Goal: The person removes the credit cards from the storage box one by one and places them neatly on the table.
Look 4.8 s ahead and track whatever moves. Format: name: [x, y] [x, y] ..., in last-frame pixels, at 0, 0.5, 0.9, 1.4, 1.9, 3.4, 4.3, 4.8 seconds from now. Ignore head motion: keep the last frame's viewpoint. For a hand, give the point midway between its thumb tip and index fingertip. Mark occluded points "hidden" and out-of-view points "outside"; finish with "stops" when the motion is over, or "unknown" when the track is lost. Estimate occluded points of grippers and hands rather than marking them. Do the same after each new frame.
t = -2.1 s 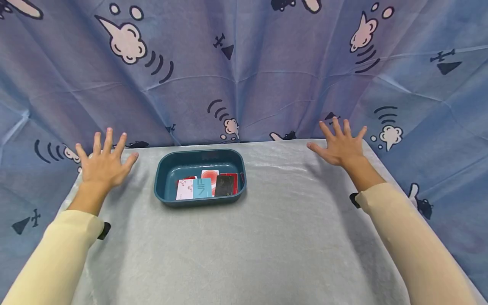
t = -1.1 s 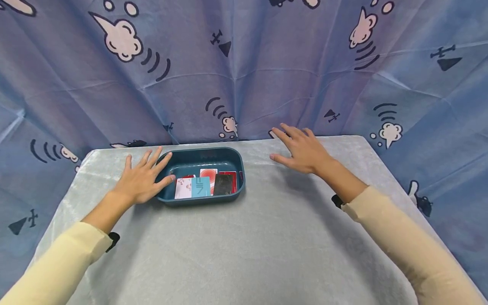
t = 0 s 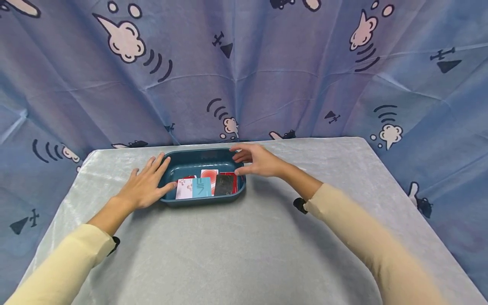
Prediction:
black credit card: [224, 185] [224, 185] [224, 185] [224, 185] [224, 185] [225, 184] [227, 172] [233, 150]
right hand: [240, 161] [234, 167] [231, 169] [227, 173] [225, 175] [225, 174] [237, 157] [250, 140]

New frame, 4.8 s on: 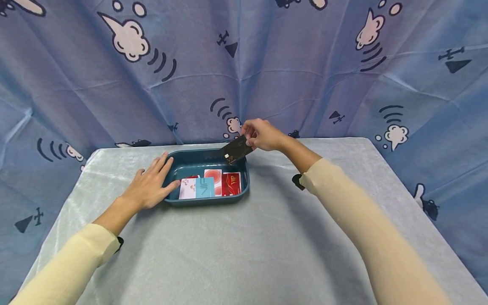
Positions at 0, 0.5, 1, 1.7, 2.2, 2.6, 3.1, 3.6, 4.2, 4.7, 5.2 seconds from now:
black credit card: [237, 150] [254, 136] [263, 148] [264, 160] [263, 162] stops
right hand: [254, 140] [272, 129] [281, 141] [283, 155] [284, 156] [284, 157] [274, 147] [245, 148] [234, 167] [232, 171] [231, 173]

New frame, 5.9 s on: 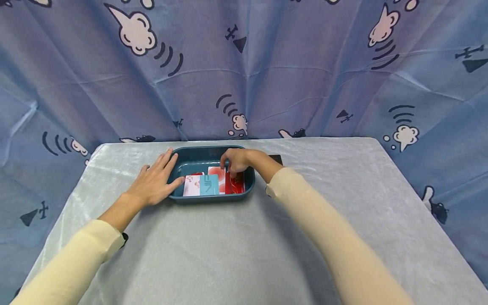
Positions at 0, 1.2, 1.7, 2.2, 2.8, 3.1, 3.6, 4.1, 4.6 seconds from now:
red VIP card: [235, 182] [235, 179] [239, 165] [249, 148] [269, 137] [278, 141] [293, 149] [298, 154] [299, 159]
right hand: [235, 174] [240, 167] [247, 153] [262, 139] [284, 129] [292, 131] [306, 139] [312, 147] [315, 154]

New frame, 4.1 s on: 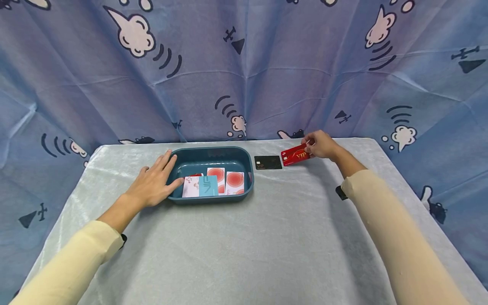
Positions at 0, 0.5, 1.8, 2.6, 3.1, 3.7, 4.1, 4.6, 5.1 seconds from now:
right hand: [310, 147] [313, 154] [301, 146] [257, 147] [241, 163] [237, 169] [236, 170] stops

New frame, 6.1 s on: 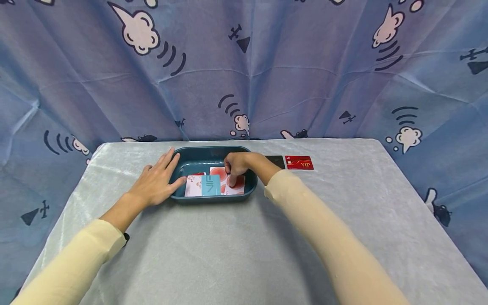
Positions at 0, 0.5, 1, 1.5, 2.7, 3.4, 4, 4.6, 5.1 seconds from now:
pale pink card with red circle: [235, 184] [229, 185] [227, 184] [227, 182] [245, 172] [273, 150] [281, 163] [279, 175] [278, 179]
right hand: [237, 179] [237, 179] [235, 177] [234, 173] [257, 161] [284, 143] [293, 156] [291, 170] [290, 176]

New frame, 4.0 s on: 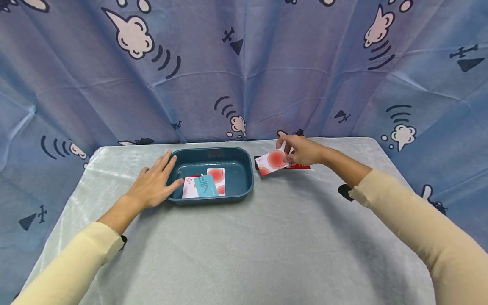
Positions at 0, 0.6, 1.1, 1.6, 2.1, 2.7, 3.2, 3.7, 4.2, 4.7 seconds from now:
pale pink card with red circle: [272, 162] [271, 174] [270, 178] [270, 179] [265, 177] stops
right hand: [288, 155] [287, 170] [287, 175] [287, 173] [269, 153] [233, 157] [221, 172] [215, 175] stops

